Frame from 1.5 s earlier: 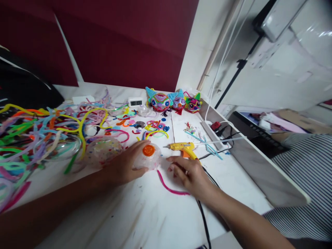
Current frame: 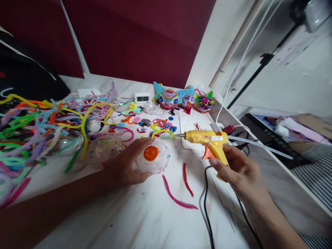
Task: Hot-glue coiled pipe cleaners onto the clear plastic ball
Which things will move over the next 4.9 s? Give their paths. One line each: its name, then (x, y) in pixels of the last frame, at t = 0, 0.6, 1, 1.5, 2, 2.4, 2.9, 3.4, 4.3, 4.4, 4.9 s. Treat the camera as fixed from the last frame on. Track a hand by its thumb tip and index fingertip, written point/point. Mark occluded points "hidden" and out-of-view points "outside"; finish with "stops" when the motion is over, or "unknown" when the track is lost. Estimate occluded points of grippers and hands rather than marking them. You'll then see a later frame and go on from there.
yellow hot glue gun: (210, 143) (198, 157) (195, 159) (196, 161) (197, 162) (197, 162) (196, 163) (198, 162) (194, 168) (194, 168) (198, 163)
left hand: (149, 170)/(154, 141) (149, 171)/(154, 142) (150, 173)/(155, 143) (149, 173)/(155, 143) (150, 174)/(155, 144) (150, 174)/(155, 144) (150, 173)/(154, 143) (151, 176)/(155, 144) (151, 174)/(154, 143) (151, 174)/(154, 143) (151, 177)/(155, 144)
right hand: (210, 156)/(215, 152) (193, 171)/(195, 162) (192, 172)/(192, 164) (192, 174)/(192, 165) (192, 175)/(192, 166) (193, 174)/(193, 165) (192, 175)/(192, 168) (193, 174)/(193, 165) (190, 183)/(191, 171) (191, 183)/(192, 170) (193, 176)/(195, 166)

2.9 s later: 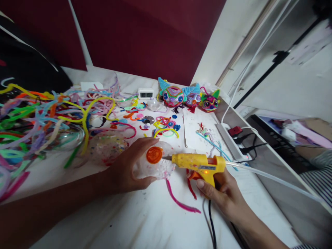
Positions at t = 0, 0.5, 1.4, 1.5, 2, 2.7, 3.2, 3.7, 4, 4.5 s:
left hand: (152, 173)/(158, 142) (153, 176)/(158, 143) (154, 174)/(158, 141) (154, 174)/(158, 141) (153, 177)/(159, 143) (154, 176)/(159, 142) (155, 176)/(159, 142) (154, 177)/(161, 146) (154, 178)/(163, 152) (154, 176)/(162, 149)
right hand: (197, 177)/(196, 170) (198, 177)/(198, 167) (195, 186)/(196, 173) (195, 185)/(197, 172) (198, 178)/(201, 168) (197, 185)/(197, 173) (197, 185)/(198, 173) (200, 179)/(199, 170) (200, 178)/(199, 169) (198, 182)/(199, 170)

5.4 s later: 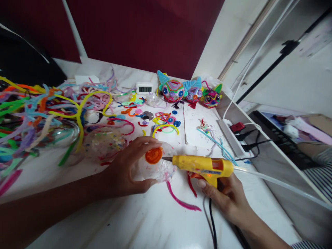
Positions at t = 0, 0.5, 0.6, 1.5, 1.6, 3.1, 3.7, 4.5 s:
magenta pipe cleaner: (179, 202) (179, 202) (179, 202) (179, 202) (179, 202) (179, 202) (176, 166) (168, 156)
clear plastic ball with orange coil: (155, 163) (156, 165) (157, 166) (156, 165) (156, 165) (153, 154) (153, 160) (154, 161)
yellow hot glue gun: (206, 167) (208, 166) (208, 165) (208, 167) (207, 167) (199, 157) stops
left hand: (153, 174)/(161, 146) (153, 178)/(163, 149) (153, 178)/(163, 150) (153, 178)/(162, 148) (153, 177)/(162, 148) (152, 165)/(158, 143) (151, 168)/(160, 148) (151, 168)/(160, 147)
right hand: (199, 182)/(198, 172) (200, 178)/(200, 170) (199, 177)/(199, 170) (201, 179)/(197, 173) (200, 180)/(197, 172) (203, 165)/(207, 171) (178, 172)/(179, 177) (171, 160)/(171, 163)

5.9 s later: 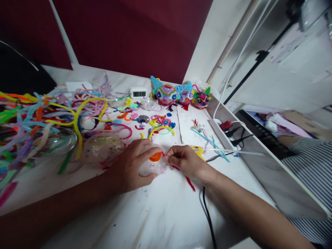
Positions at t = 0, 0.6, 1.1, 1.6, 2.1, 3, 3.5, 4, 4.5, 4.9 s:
magenta pipe cleaner: (170, 165) (164, 164) (161, 172) (157, 175) (160, 173) (155, 173) (152, 170) (151, 167) (152, 164) (153, 163)
left hand: (153, 170)/(161, 151) (153, 170)/(161, 151) (152, 168)/(162, 153) (151, 169)/(162, 152) (159, 175)/(162, 153) (155, 171)/(162, 153) (149, 168)/(162, 154) (147, 168)/(162, 156) (148, 163)/(162, 155) (148, 162)/(162, 156)
right hand: (163, 158)/(167, 163) (165, 169)/(165, 170) (168, 168)/(164, 176) (165, 164)/(163, 170) (164, 164)/(162, 166) (165, 162)/(164, 168) (166, 163)/(163, 165) (165, 167)/(160, 165) (165, 169)/(159, 167) (166, 170)/(160, 165)

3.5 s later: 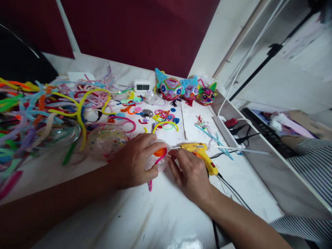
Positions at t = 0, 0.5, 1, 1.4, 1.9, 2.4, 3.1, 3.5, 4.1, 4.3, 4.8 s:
magenta pipe cleaner: (156, 164) (156, 161) (157, 158) stops
yellow hot glue gun: (199, 151) (199, 151) (199, 151) (199, 151) (199, 151) (199, 151) (199, 151) (198, 149) (196, 152) (202, 145) (199, 136)
left hand: (153, 162)/(166, 149) (151, 162)/(166, 150) (152, 157)/(167, 150) (152, 156)/(166, 150) (151, 156)/(167, 146) (151, 156)/(167, 148) (152, 155)/(166, 147) (153, 154)/(167, 149) (151, 155)/(166, 146) (151, 153)/(166, 147) (152, 156)/(164, 144)
right hand: (171, 157)/(168, 160) (169, 161)/(164, 159) (170, 163)/(163, 162) (170, 164)/(164, 160) (170, 163)/(164, 153) (171, 164)/(163, 153) (172, 163)/(164, 152) (204, 161)/(198, 157) (201, 161)/(202, 162) (206, 154)/(206, 156) (200, 146)/(205, 146)

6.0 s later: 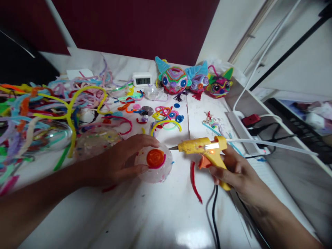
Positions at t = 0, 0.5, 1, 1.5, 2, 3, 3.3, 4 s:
magenta pipe cleaner: (155, 167) (153, 170) (159, 167) (160, 166) (162, 163) stops
yellow hot glue gun: (207, 150) (206, 154) (203, 153) (202, 153) (201, 152) (204, 156) (205, 160) (206, 160)
left hand: (147, 168)/(158, 147) (159, 172)/(158, 144) (157, 166)/(158, 150) (159, 166)/(159, 151) (159, 165)/(160, 152) stops
right hand: (207, 166)/(206, 152) (205, 172)/(204, 156) (203, 171)/(202, 156) (203, 171)/(202, 156) (202, 169)/(199, 155) (205, 173)/(204, 159) (207, 177)/(204, 157) (208, 177)/(206, 162)

